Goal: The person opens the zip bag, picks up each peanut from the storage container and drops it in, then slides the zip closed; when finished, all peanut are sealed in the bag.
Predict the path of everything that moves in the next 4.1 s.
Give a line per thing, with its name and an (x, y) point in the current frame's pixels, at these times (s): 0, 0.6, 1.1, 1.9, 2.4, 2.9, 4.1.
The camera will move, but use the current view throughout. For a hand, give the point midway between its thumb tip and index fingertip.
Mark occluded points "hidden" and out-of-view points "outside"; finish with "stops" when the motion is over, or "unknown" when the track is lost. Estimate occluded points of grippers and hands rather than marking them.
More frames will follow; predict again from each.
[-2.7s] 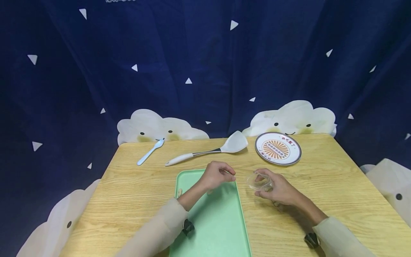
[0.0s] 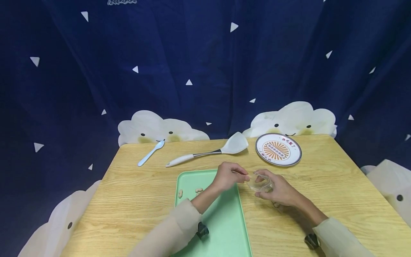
peanut in shell: (211, 193) (211, 193) (211, 193) (211, 192) (212, 192) (221, 181) (255, 187)
left hand: (250, 176) (242, 173) (223, 178) (213, 193) (214, 193) (223, 182) (257, 180)

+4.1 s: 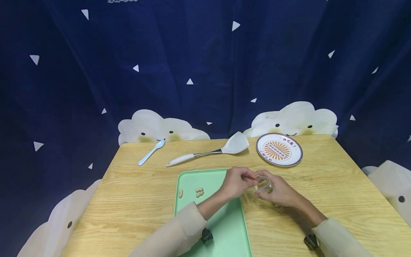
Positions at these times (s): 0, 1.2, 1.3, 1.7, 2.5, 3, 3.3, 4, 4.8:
peanut in shell: (199, 190) (199, 190) (199, 190) (201, 189) (206, 180) (230, 176) (245, 176) hidden hidden
left hand: (258, 180) (204, 182) (202, 183) (203, 189) (208, 180) (232, 176) (246, 177) (249, 179) (209, 181)

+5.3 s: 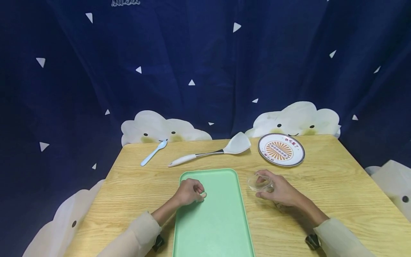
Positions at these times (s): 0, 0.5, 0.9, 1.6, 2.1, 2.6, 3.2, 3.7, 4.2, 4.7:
peanut in shell: (204, 195) (205, 195) (218, 185) (242, 177) (254, 179) hidden hidden hidden hidden hidden
peanut in shell: (183, 193) (183, 193) (183, 193) (183, 193) (183, 193) hidden hidden hidden hidden (193, 182)
left hand: (205, 195) (207, 196) (220, 186) (243, 177) (254, 180) (230, 177) (201, 181) (188, 189) (188, 193) (197, 184)

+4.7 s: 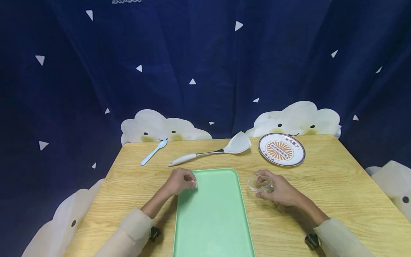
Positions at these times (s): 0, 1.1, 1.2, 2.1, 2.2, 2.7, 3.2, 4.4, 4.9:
clear zip bag: (263, 188) (264, 189) (265, 189) (266, 189) (266, 189) (268, 190) (269, 195) (267, 198) (265, 193)
peanut in shell: (194, 182) (246, 175) (250, 176) hidden hidden hidden hidden hidden hidden
left hand: (197, 184) (247, 176) (251, 177) (252, 183) (253, 185) (258, 189) (257, 189) (256, 187) (253, 178)
right hand: (257, 184) (257, 184) (257, 184) (258, 184) (258, 183) (259, 183) (267, 172) (275, 179) (279, 177)

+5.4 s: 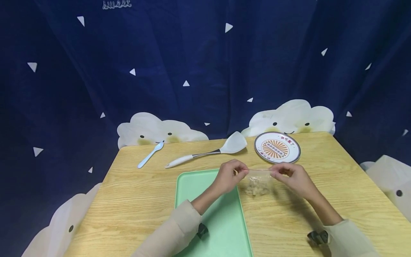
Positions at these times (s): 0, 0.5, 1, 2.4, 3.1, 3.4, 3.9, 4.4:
left hand: (250, 171) (248, 169) (253, 172) (258, 174) (252, 173) (247, 173) (245, 174) (248, 174)
right hand: (272, 171) (273, 170) (268, 172) (261, 175) (265, 174) (269, 173) (273, 173) (280, 173)

